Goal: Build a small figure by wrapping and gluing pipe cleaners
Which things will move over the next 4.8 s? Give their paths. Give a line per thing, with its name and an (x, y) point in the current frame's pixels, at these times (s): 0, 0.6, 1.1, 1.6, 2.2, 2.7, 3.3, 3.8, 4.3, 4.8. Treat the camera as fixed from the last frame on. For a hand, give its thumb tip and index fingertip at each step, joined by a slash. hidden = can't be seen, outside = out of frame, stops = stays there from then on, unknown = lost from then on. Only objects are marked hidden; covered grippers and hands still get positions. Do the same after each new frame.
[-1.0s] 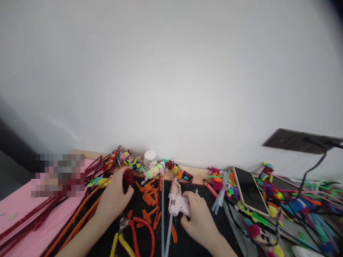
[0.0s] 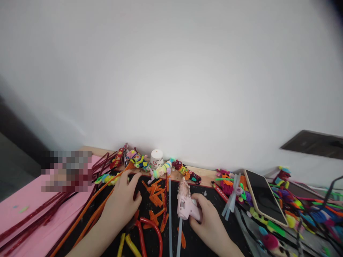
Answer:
dark red glittery pipe cleaner coil: (131, 177) (134, 185) (136, 191) stops
pale pink hot glue gun: (185, 203) (186, 202) (186, 202) (188, 203) (182, 201) (180, 200) (180, 200) (180, 200) (182, 200) (191, 209)
short orange pipe cleaner piece: hidden hidden (154, 192) (158, 199) (163, 207) (175, 221) (173, 216) (172, 215) (163, 196) (160, 196)
left hand: (138, 189)/(142, 174) (149, 192)/(155, 184) (150, 192)/(157, 191) (155, 198)/(162, 195) (160, 205)/(168, 201) (170, 221)/(176, 224) (165, 217)/(172, 215) (166, 216)/(170, 218) (156, 199)/(160, 201) (156, 198)/(158, 202)
right hand: (197, 217)/(189, 201) (197, 216)/(189, 201) (197, 217)/(190, 201) (196, 216)/(191, 199) (193, 217)/(188, 197) (184, 226)/(176, 227) (186, 222)/(178, 222) (184, 222)/(177, 221) (190, 214)/(189, 194) (182, 218)/(182, 211)

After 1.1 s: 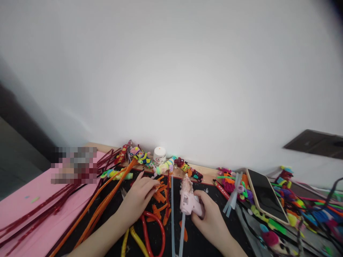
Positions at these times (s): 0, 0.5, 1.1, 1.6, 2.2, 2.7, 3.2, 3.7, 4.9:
pale pink hot glue gun: (188, 198) (190, 199) (184, 196) (183, 196) (183, 196) (183, 196) (184, 196) (193, 204) (186, 209)
short orange pipe cleaner piece: (158, 187) (161, 194) (166, 201) (178, 214) (176, 210) (175, 209) (166, 191) (163, 191) (164, 189)
left hand: (154, 187)/(160, 186) (158, 192)/(165, 190) (163, 199)/(171, 196) (173, 215)/(178, 217) (168, 211)/(175, 209) (169, 209)/(173, 212) (160, 194)/(163, 196) stops
right hand: (198, 212)/(192, 197) (198, 212)/(193, 195) (195, 212)/(190, 193) (186, 219)/(179, 220) (188, 217)/(181, 215) (187, 216)/(180, 215) (192, 210)/(191, 190) (184, 212)/(184, 207) (179, 215)/(187, 222)

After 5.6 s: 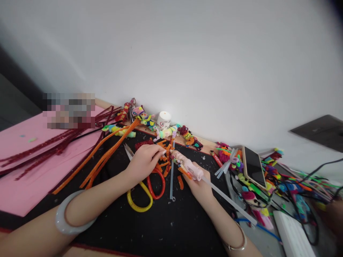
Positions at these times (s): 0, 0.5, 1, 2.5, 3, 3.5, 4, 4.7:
short orange pipe cleaner piece: (168, 149) (168, 148) (168, 149) (171, 151) (173, 153) (180, 168) (182, 173) (182, 174)
left hand: (164, 152)/(165, 155) (163, 151)/(164, 154) (163, 151)/(165, 154) (164, 153)/(166, 155) (166, 154)/(168, 157) (173, 167)/(175, 171) (176, 174)/(176, 179) (176, 175)/(176, 179)
right hand: (182, 170)/(184, 172) (182, 170)/(184, 172) (182, 171)/(185, 173) (195, 169)/(193, 154) (202, 174)/(192, 159) (187, 177)/(183, 178) (186, 178)/(183, 184) (186, 179)/(183, 186)

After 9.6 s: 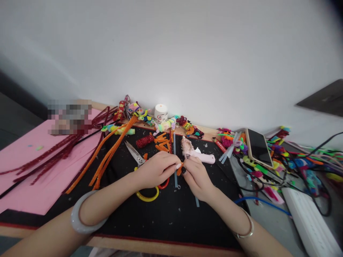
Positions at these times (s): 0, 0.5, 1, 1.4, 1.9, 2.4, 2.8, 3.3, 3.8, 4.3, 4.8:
right hand: (184, 170)/(186, 178) (186, 170)/(183, 176) (185, 171)/(183, 177) (188, 167)/(185, 173) (187, 166)/(183, 170) (185, 169)/(183, 174) (185, 168)/(184, 173) (185, 169)/(184, 175) (185, 170)/(186, 176) (186, 170)/(182, 174) (185, 169)/(180, 173)

